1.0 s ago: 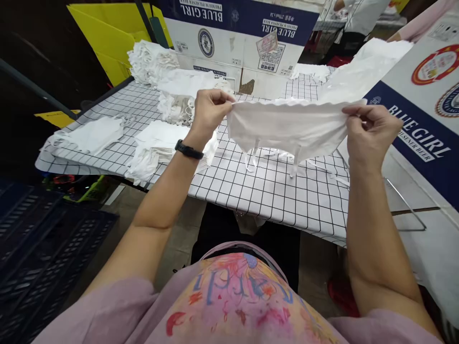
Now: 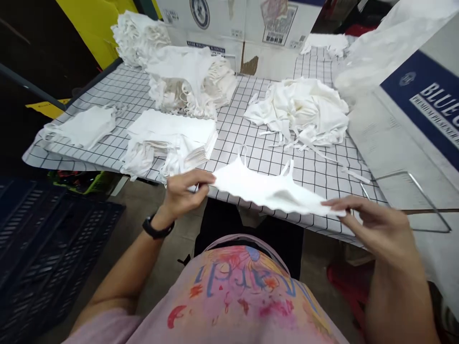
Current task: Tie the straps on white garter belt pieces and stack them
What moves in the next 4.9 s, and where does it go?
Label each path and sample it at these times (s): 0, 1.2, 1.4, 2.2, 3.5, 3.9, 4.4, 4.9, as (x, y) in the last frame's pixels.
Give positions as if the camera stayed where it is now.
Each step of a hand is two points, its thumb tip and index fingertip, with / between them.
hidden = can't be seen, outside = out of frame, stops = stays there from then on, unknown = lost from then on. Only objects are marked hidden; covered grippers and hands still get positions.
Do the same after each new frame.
white strapped garter belt piece: (269, 189) (230, 216) (173, 189) (174, 139) (171, 135) stops
left hand: (207, 181)/(216, 181) (134, 205)/(131, 200) (61, 188)/(41, 181) (136, 113)/(135, 112) (188, 132)/(192, 135) (205, 144)/(209, 140) (130, 153)/(131, 155) (137, 166)/(135, 153)

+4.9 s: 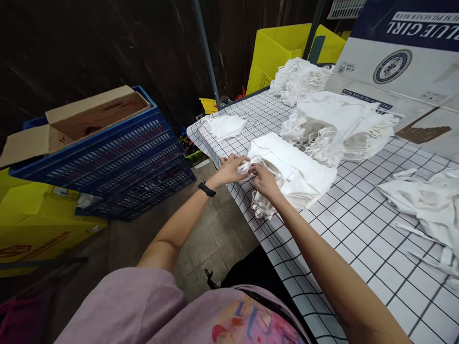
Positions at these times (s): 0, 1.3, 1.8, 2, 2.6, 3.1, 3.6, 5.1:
left hand: (246, 173)/(250, 163) (238, 151)/(255, 149) (231, 165)/(242, 163) (238, 162)/(243, 158) (270, 181)/(282, 187) (272, 193)/(272, 190) (277, 187)/(261, 192) outside
right hand: (257, 179)/(247, 173) (251, 188)/(240, 184) (253, 188)/(243, 185) (254, 189)/(243, 189) (286, 212)/(279, 202) (282, 208)/(280, 198) (281, 209)/(276, 197) outside

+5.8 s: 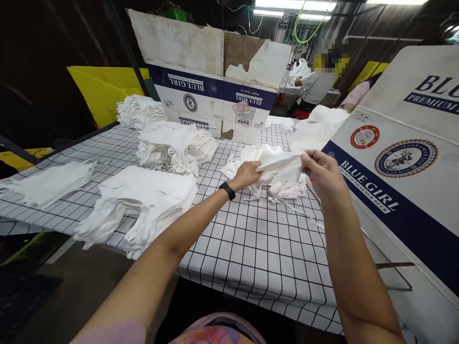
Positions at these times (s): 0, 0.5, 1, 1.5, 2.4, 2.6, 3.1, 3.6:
white strapped garter belt piece: (281, 168) (271, 232) (266, 240) (262, 239) (259, 246) (261, 237) (260, 222) (244, 244)
left hand: (260, 172)/(262, 175) (230, 195)/(237, 193) (254, 240)/(254, 239) (237, 243)/(239, 243) (251, 286)/(255, 283) (246, 284)/(243, 285) (224, 244)/(222, 250) (258, 220)/(251, 219)
right hand: (297, 154)/(297, 157) (292, 206)/(294, 205) (291, 225)/(290, 218) (256, 263)/(258, 257) (232, 207)/(228, 211) (258, 192)/(255, 192) (300, 182)/(298, 182) (242, 226)/(239, 205)

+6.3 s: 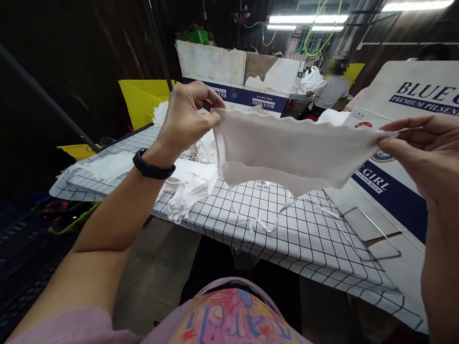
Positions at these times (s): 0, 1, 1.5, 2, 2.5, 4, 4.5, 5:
white strapped garter belt piece: (290, 153) (265, 213) (262, 224) (279, 235) (277, 241) (252, 206) stops
left hand: (220, 116)/(226, 112) (224, 213)/(232, 215) (220, 233)/(225, 235) (217, 227)/(224, 224) (221, 203)/(220, 194) (283, 223)/(286, 214) stops
right hand: (366, 142)/(374, 128) (310, 227)/(305, 226) (304, 247)/(303, 245) unknown

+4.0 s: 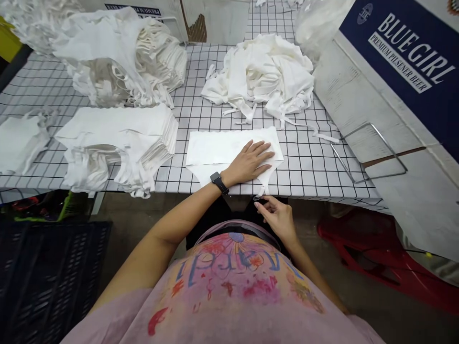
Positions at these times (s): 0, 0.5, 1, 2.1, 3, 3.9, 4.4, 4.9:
white strapped garter belt piece: (231, 155) (231, 155) (231, 155) (231, 158) (232, 155) (244, 161) (243, 163) (238, 161)
flattened Blue Girl cardboard box: (179, 17) (179, 17) (179, 17) (179, 17) (179, 17) (179, 17) (179, 17) outside
left hand: (271, 167)/(274, 155) (271, 167)/(275, 155) (272, 168)/(275, 154) (276, 176)/(276, 153) (268, 155)/(272, 148) (234, 157)/(238, 154) (196, 92)/(203, 102) (189, 52)/(196, 64)
right hand: (258, 203)/(257, 201) (264, 203)/(265, 200) (260, 201)/(260, 200) (300, 274)/(291, 263) (296, 200)/(288, 197) (271, 175)/(269, 179) (272, 175)/(269, 178) (282, 156)/(286, 149)

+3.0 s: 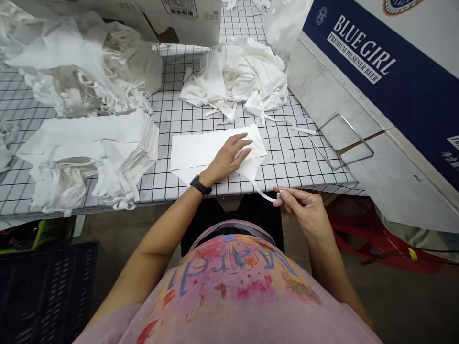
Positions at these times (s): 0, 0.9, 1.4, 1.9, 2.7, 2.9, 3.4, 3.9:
white strapped garter belt piece: (217, 156) (230, 161) (230, 162) (225, 161) stops
flattened Blue Girl cardboard box: (158, 19) (158, 19) (158, 19) outside (77, 29) outside outside outside
left hand: (250, 152)/(254, 145) (218, 157)/(221, 153) (167, 94)/(179, 104) (154, 54)/(166, 66) (128, 89)/(128, 79) (90, 69)/(88, 58) (86, 22)/(89, 19) (80, 11)/(94, 21)
right hand: (280, 192)/(273, 190) (256, 171)/(255, 175) (256, 170)/(255, 174) (264, 151)/(268, 145) (208, 66)/(195, 45) (206, 37)/(197, 23) outside outside

